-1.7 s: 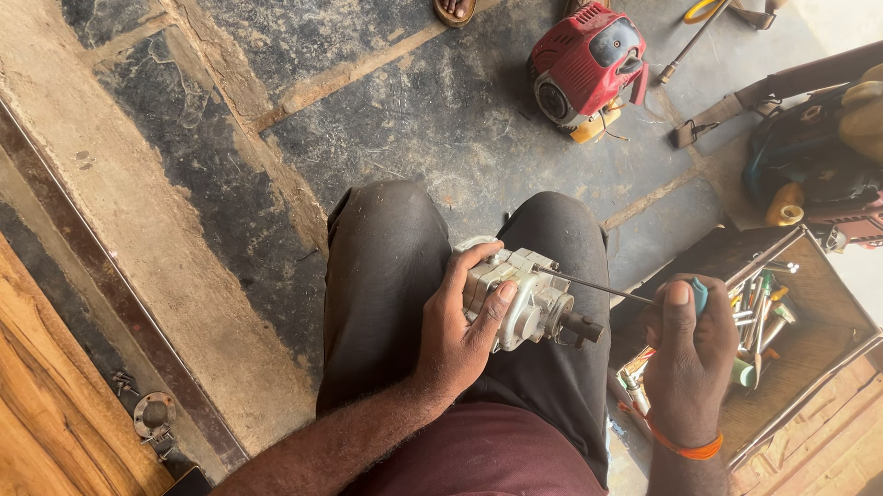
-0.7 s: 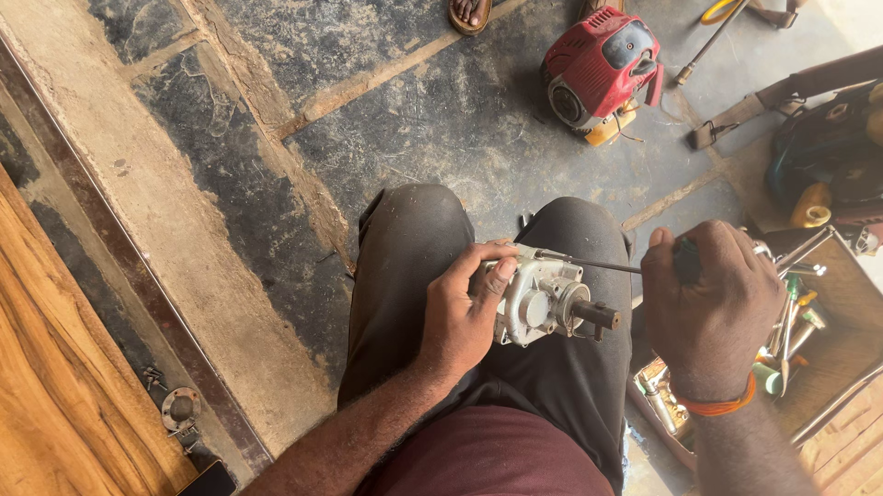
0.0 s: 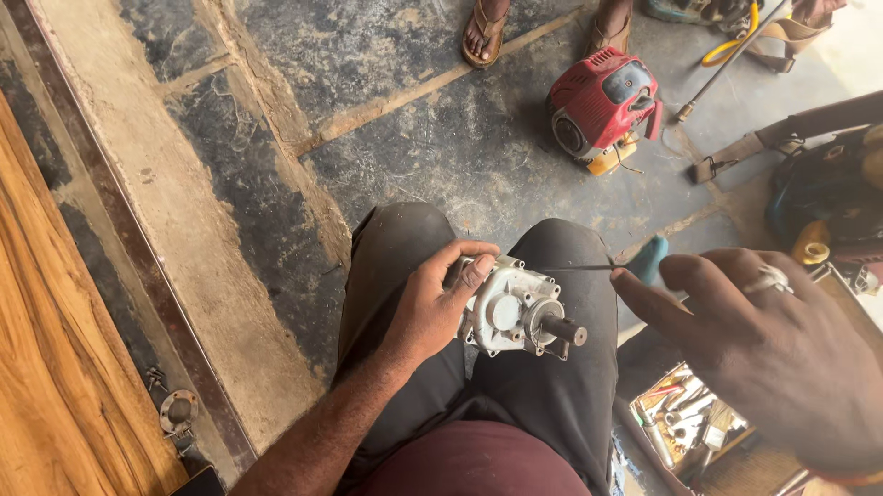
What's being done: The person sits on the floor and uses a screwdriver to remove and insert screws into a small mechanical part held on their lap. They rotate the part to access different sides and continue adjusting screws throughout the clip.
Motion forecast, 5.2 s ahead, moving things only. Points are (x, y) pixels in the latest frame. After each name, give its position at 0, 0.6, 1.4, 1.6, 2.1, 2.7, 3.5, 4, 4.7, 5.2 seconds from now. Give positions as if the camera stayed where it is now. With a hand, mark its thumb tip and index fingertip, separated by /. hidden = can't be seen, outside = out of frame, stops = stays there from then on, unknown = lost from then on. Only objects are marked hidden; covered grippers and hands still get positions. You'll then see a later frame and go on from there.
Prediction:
teal T-handle screwdriver: (607, 266) (631, 296) (605, 271) (607, 260) (620, 277) (634, 296) (626, 289) (627, 297) (631, 287) (643, 303)
left hand: (489, 263)/(495, 256) (503, 264)/(507, 257) (504, 250)/(510, 244) (504, 244)/(514, 244) (573, 278)/(602, 257) (579, 289)/(579, 258) (567, 278)/(567, 269) (567, 282)/(577, 264) (561, 281)/(557, 270) (542, 266)/(544, 264)
right hand: (698, 328)/(623, 270) (672, 312)/(688, 283) (627, 313)/(637, 267) (619, 291)/(632, 274) (649, 299)/(615, 284) (588, 293)/(600, 278) (595, 285)/(589, 270) (591, 283)/(589, 264) (598, 283)/(610, 247) (630, 287)/(600, 276)

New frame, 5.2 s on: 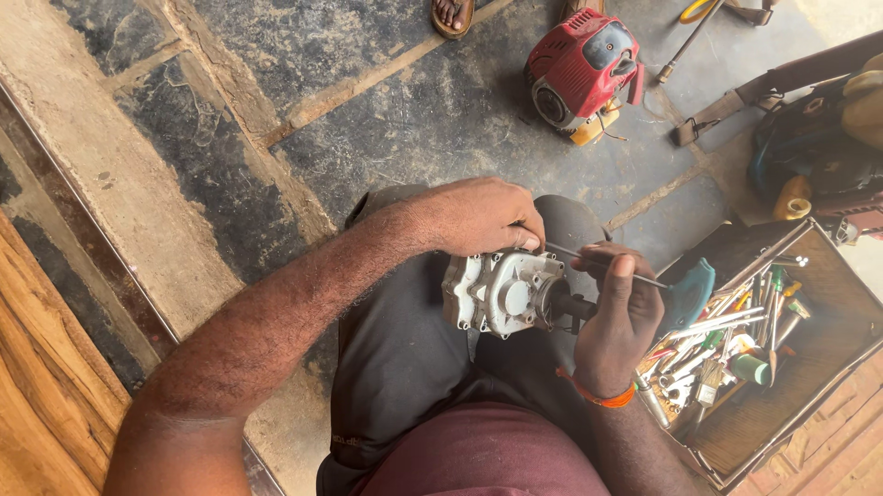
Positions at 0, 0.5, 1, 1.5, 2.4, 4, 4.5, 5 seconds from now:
silver metal gearbox with shaft: (505, 292) (506, 292) (505, 289) (506, 292) (508, 284) (508, 284) (508, 284) (523, 315)
small metal screw: hidden hidden hidden (529, 249) (488, 152) (348, 184) hidden hidden
left hand: (536, 248)/(538, 245) (530, 257)/(528, 249) (536, 222)/(518, 217) (532, 253)/(530, 249) (471, 135)/(487, 130) (339, 175)/(344, 164) (446, 204)/(455, 172) (533, 240)/(532, 202)

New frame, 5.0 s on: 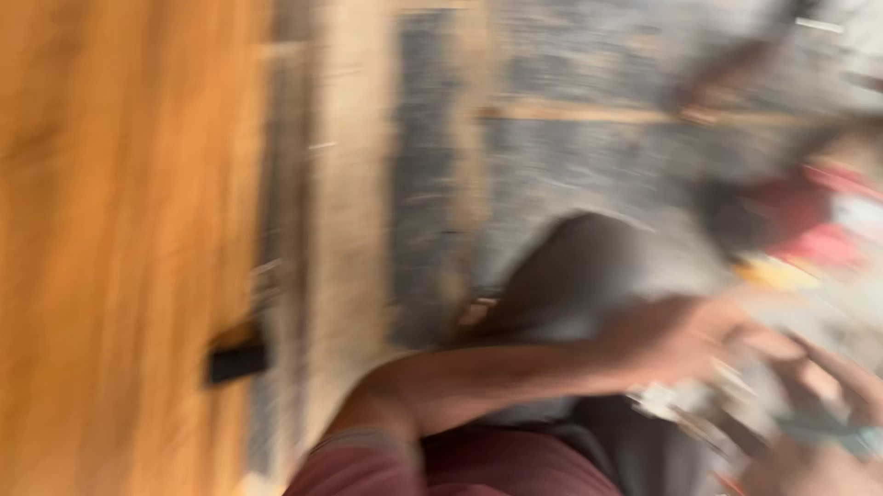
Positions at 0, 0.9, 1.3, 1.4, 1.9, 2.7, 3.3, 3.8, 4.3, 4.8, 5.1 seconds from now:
silver metal gearbox with shaft: (690, 400) (688, 374) (670, 353) (671, 349) (675, 355) (630, 323) (644, 355) (637, 342) (636, 339) (651, 343) (670, 355)
teal T-handle screwdriver: (828, 434) (882, 400) (873, 426) (853, 433) (726, 444) (743, 443) (716, 440) (704, 434) (698, 446) hidden hidden
left hand: (761, 345)/(769, 311) (696, 318)/(699, 298) (690, 296)/(693, 285) (691, 293)/(698, 286) (689, 303)/(704, 291) (652, 277)/(668, 270) (656, 311)/(676, 304) (656, 297)/(674, 290) (656, 295)/(673, 288) (671, 295)/(682, 290) (698, 306)/(706, 302)
right hand: (878, 385)/(875, 351) outside/(878, 336) (878, 398)/(869, 368) (853, 398)/(846, 377) (724, 406)/(727, 396) (755, 423)/(752, 414) (726, 427)/(733, 429) (711, 424)/(721, 425) (709, 432)/(704, 433) (670, 428)/(658, 422) (768, 449)/(734, 421)

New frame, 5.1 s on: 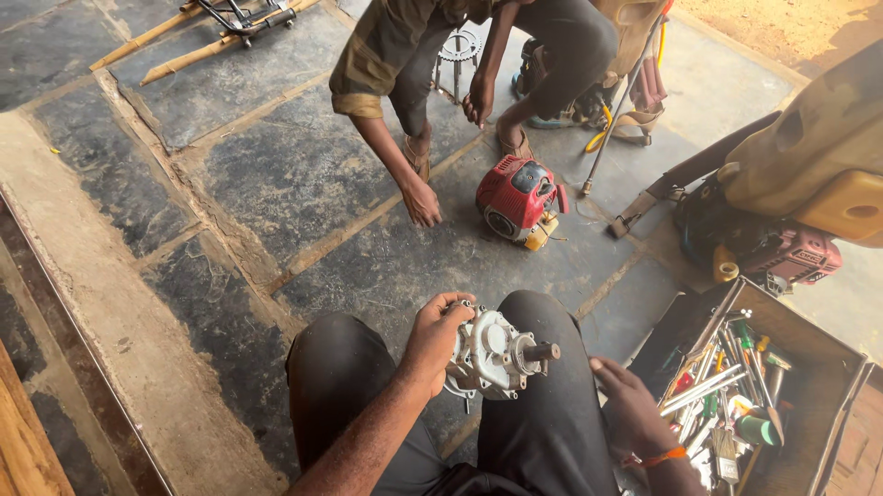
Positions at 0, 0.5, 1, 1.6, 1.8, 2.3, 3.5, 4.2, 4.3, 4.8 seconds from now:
silver metal gearbox with shaft: (490, 355) (483, 364) (460, 356) (469, 358) (466, 372) (455, 382) (457, 372) (454, 378) (451, 377) (447, 374)
left hand: (468, 312)/(475, 303) (460, 319)/(465, 308) (425, 320)/(431, 310) (424, 311)/(432, 306) (420, 327)/(451, 331) (416, 352)/(439, 350) (412, 335)/(438, 341) (394, 337)/(429, 344) stops
right hand: (598, 358)/(577, 355) (499, 408)/(541, 319) (513, 351)/(471, 343) (515, 380)/(491, 345) (509, 390)/(491, 345) (506, 390)/(482, 350) (503, 386)/(491, 348) (501, 395)/(478, 358) (501, 400)/(477, 360) (497, 389)/(474, 357)

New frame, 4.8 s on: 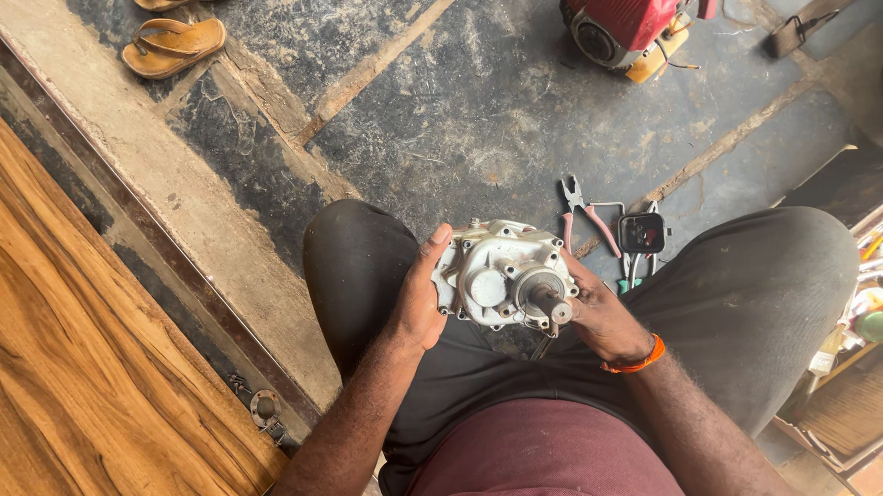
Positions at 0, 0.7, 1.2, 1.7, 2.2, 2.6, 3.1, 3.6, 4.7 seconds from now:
silver metal gearbox with shaft: (502, 276) (513, 280) (530, 296) (525, 291) (528, 288) (527, 285) (526, 278) (522, 284) (531, 300)
left hand: (438, 231)/(482, 232) (459, 246)/(485, 237) (489, 321)/(506, 256) (489, 299)/(500, 247) (487, 276)/(503, 259) (483, 264)/(499, 255) (483, 253)/(497, 253) (480, 269)/(494, 249) (495, 328)/(510, 269)
right hand: (565, 305)/(538, 248) (566, 304)/(543, 248) (575, 352)/(553, 246) (567, 333)/(554, 239) (584, 305)/(555, 243) (591, 306)/(554, 241) (594, 289)/(558, 246) (568, 314)/(553, 238) (577, 364)/(555, 251)

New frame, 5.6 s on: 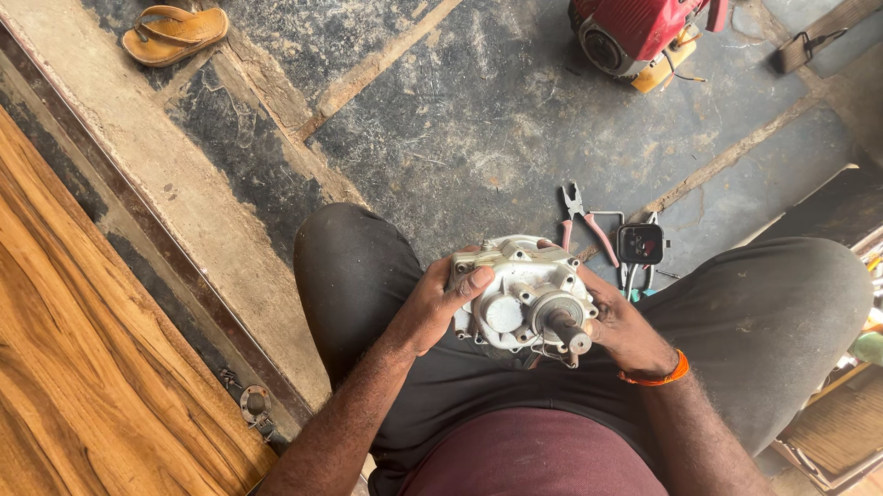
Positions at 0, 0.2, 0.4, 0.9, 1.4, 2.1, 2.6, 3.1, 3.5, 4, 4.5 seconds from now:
silver metal gearbox with shaft: (519, 296) (519, 296) (520, 295) (529, 285) (531, 279) (525, 282) (534, 258) (507, 261) (517, 255) stops
left hand: (482, 272)/(491, 257) (481, 271)/(490, 256) (469, 264)/(494, 259) (462, 257)/(494, 263) (457, 250)/(489, 261) (460, 248)/(494, 250) (478, 237)/(496, 242) (439, 222)/(466, 225) (452, 220)/(475, 235) (451, 217)/(480, 234) (457, 223)/(483, 238)
right hand: (577, 320)/(551, 258) (582, 322)/(552, 257) (576, 319)/(551, 257) (593, 301)/(566, 260) (590, 282)/(559, 259) (583, 289)/(555, 253) (593, 259)/(552, 241) (612, 279)/(545, 250) (590, 263)/(541, 246) (586, 252)/(538, 244) (586, 252)/(537, 244)

